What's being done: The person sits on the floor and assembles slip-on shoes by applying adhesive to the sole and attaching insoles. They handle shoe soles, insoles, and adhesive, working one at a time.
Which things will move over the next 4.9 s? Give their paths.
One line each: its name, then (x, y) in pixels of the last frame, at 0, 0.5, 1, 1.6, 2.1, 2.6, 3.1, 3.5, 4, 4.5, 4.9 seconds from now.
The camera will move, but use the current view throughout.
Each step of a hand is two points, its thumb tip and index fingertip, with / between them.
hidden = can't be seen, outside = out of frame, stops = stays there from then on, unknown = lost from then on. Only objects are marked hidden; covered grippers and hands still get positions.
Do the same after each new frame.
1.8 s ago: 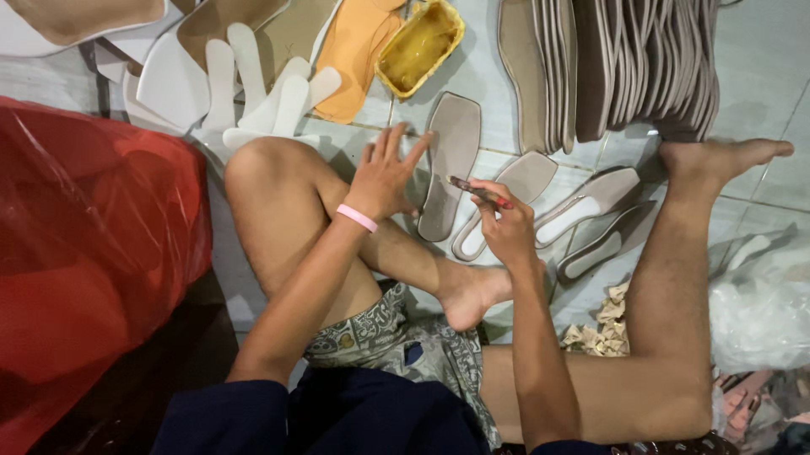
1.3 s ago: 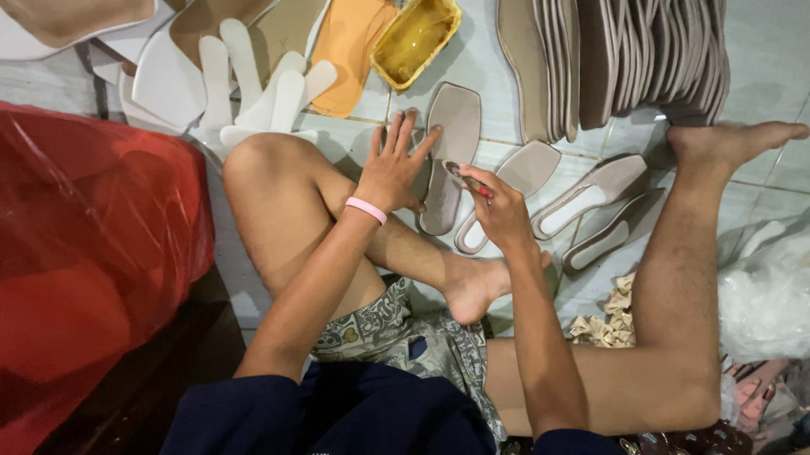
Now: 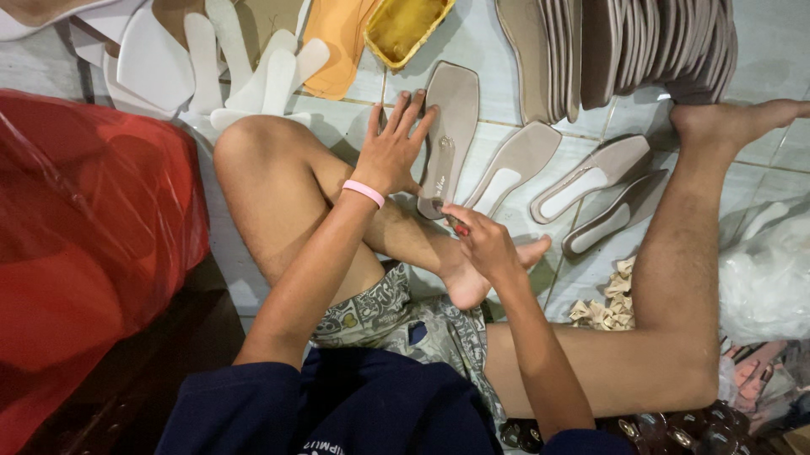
glue brush with red tip: (452, 220) (453, 213) (462, 173) (459, 156) (449, 220) (453, 204) (452, 204) (465, 166) (478, 153) (495, 158) (481, 159)
left hand: (413, 195)/(432, 106) (414, 196)/(433, 107) (414, 193)/(433, 105) (415, 195)/(433, 104) (414, 194)/(433, 104) (414, 195)/(434, 104) (413, 192)/(433, 104) (411, 177)/(432, 104) (417, 182)/(434, 95) stops
right hand: (464, 234)/(448, 207) (456, 219)/(449, 207) (461, 179)/(458, 166) (466, 160)/(454, 144) (464, 229)/(446, 206) (459, 210)/(450, 193) (451, 212)/(447, 197) (462, 170)/(460, 159) (480, 160)/(482, 147) (490, 162)/(490, 150) (480, 166)/(483, 151)

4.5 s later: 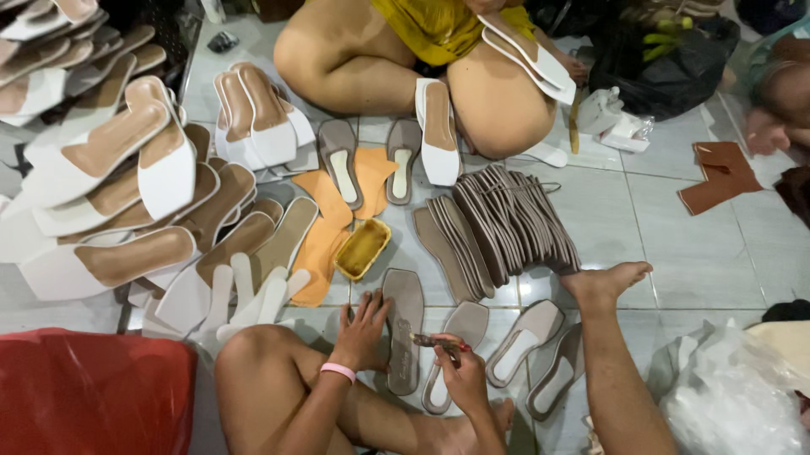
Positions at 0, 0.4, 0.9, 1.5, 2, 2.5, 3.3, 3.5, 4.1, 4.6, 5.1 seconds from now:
glue brush with red tip: (440, 343) (431, 345) (434, 345) (445, 344) (447, 339) (382, 252) (396, 246) (400, 250) (450, 329) (424, 349) (414, 340)
right hand: (437, 347)/(436, 337) (431, 351)/(431, 339) (435, 350)/(436, 338) (448, 348)/(449, 337) (442, 343)/(445, 332) (380, 257)/(379, 247) (394, 252)/(392, 242) (398, 254)/(395, 244) (449, 333)/(448, 321) (429, 353)/(419, 338) (428, 345)/(408, 331)

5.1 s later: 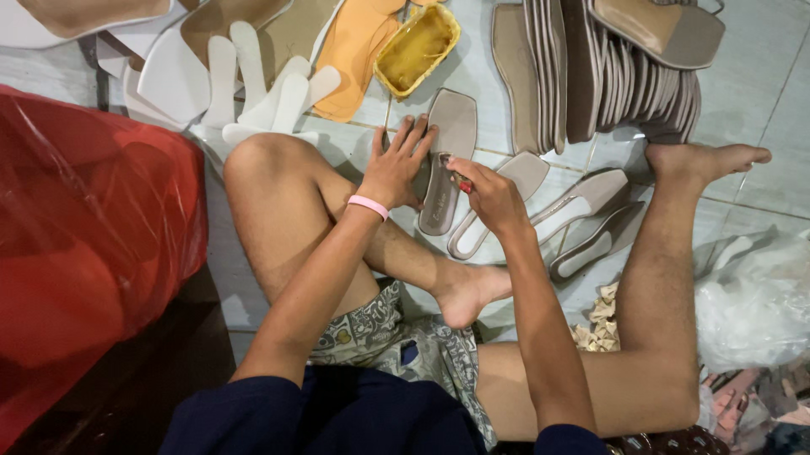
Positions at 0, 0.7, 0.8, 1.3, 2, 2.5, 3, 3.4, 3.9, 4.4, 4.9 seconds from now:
glue brush with red tip: (457, 174) (450, 236) (450, 240) (448, 231) (453, 217) (452, 214) (477, 155) (462, 51) (427, 88) (421, 90) (412, 90)
right hand: (471, 182)/(453, 162) (470, 247)/(448, 224) (470, 253)/(447, 229) (454, 239)/(446, 222) (450, 227)/(448, 216) (449, 221)/(446, 211) (472, 162)/(472, 147) (457, 60)/(467, 43) (439, 110)/(428, 86) (431, 115)/(425, 85) (419, 102)/(412, 73)

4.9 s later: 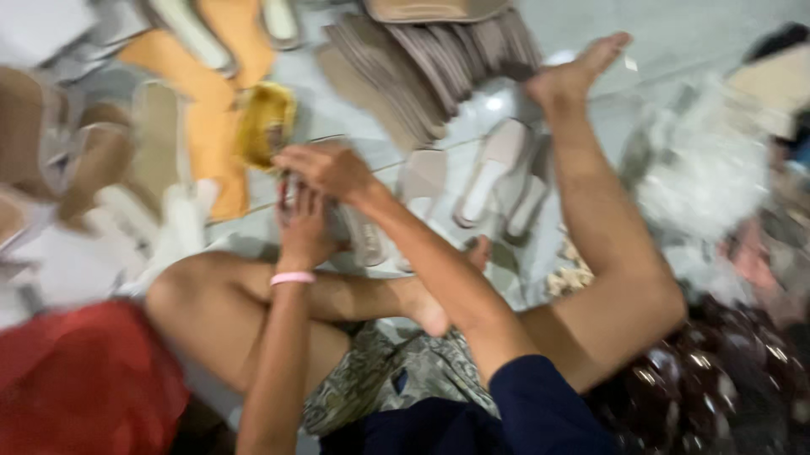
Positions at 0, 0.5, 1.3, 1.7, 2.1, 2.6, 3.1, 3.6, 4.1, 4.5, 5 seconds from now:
glue brush with red tip: (277, 158) (242, 164) (273, 177) stops
white foam insole pad: (186, 258) (186, 258) hidden hidden hidden hidden (191, 232) (321, 237) (385, 218) (383, 217) (376, 223)
left hand: (352, 247)/(323, 182) (356, 246)/(323, 181) (351, 252)/(325, 182) (354, 264)/(330, 212) (387, 280)/(390, 257) (379, 287)/(367, 266) (217, 232)/(219, 223) (339, 244)/(327, 222) (390, 207)/(358, 178) (379, 211)/(372, 190) (374, 223)/(365, 196)
right hand: (290, 164)/(266, 146) (266, 168)/(245, 157) (407, 183)/(397, 167) (737, 158)/(780, 141) (626, 117)/(655, 92) (606, 26)/(592, 33) (615, 22)/(584, 35) (625, 29)/(577, 17) (617, 31)/(554, 26) (606, 31)/(537, 22) (600, 37)/(543, 29)

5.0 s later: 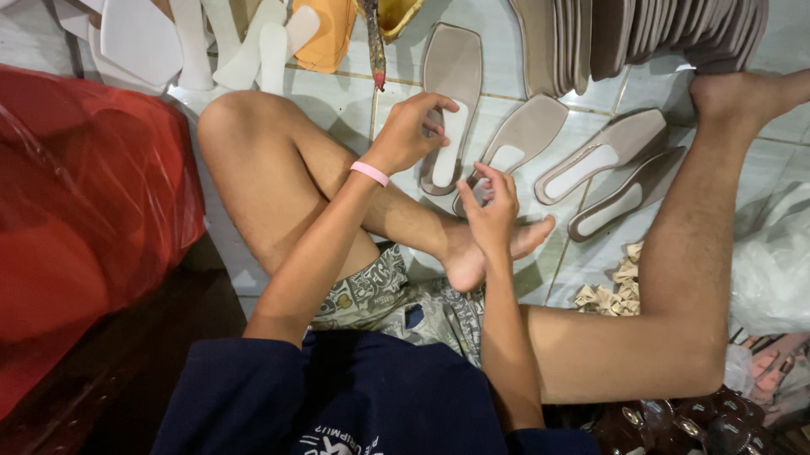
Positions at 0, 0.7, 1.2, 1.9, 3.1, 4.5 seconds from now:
left hand: (446, 142)/(454, 107) (443, 145)/(452, 115) (445, 146)/(452, 115) (447, 146)/(453, 116) (434, 134)/(428, 97) (427, 171)/(437, 117)
right hand: outside/(773, 4) outside/(772, 1) outside (806, 30)/outside (443, 186)/(455, 152) (446, 188)/(451, 156)

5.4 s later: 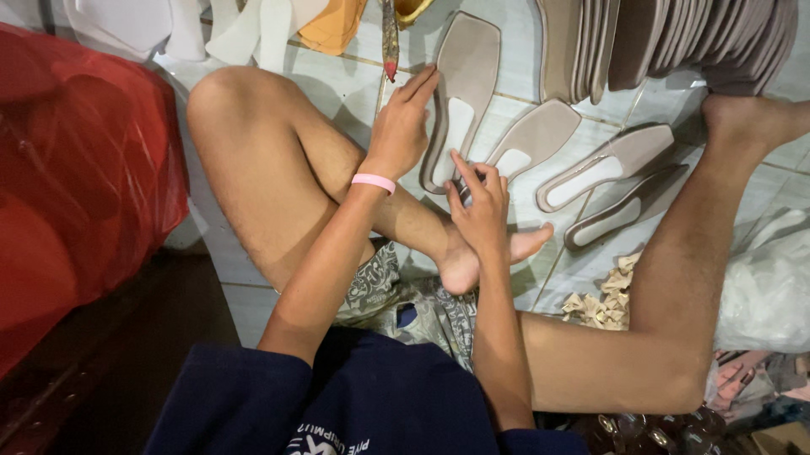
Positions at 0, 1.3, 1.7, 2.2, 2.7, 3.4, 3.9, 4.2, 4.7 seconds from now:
white foam insole pad: (453, 140) (453, 139) (454, 139) (453, 141) (452, 140) (449, 137) (445, 138) (446, 136) (454, 122)
left hand: (419, 118)/(434, 75) (427, 81)/(424, 69) (452, 108)/(451, 68) (449, 98)/(451, 65) (443, 177)/(460, 112) (437, 173)/(459, 107) (434, 176)/(461, 110) (432, 176)/(458, 114) (441, 158)/(446, 108)
right hand: (447, 186)/(453, 153) (446, 184)/(453, 152) (441, 184)/(453, 150) (443, 184)/(455, 151) (464, 181)/(470, 154) (466, 177)/(476, 152) (469, 178)/(482, 155) (472, 176)/(484, 155) (466, 157)/(485, 131)

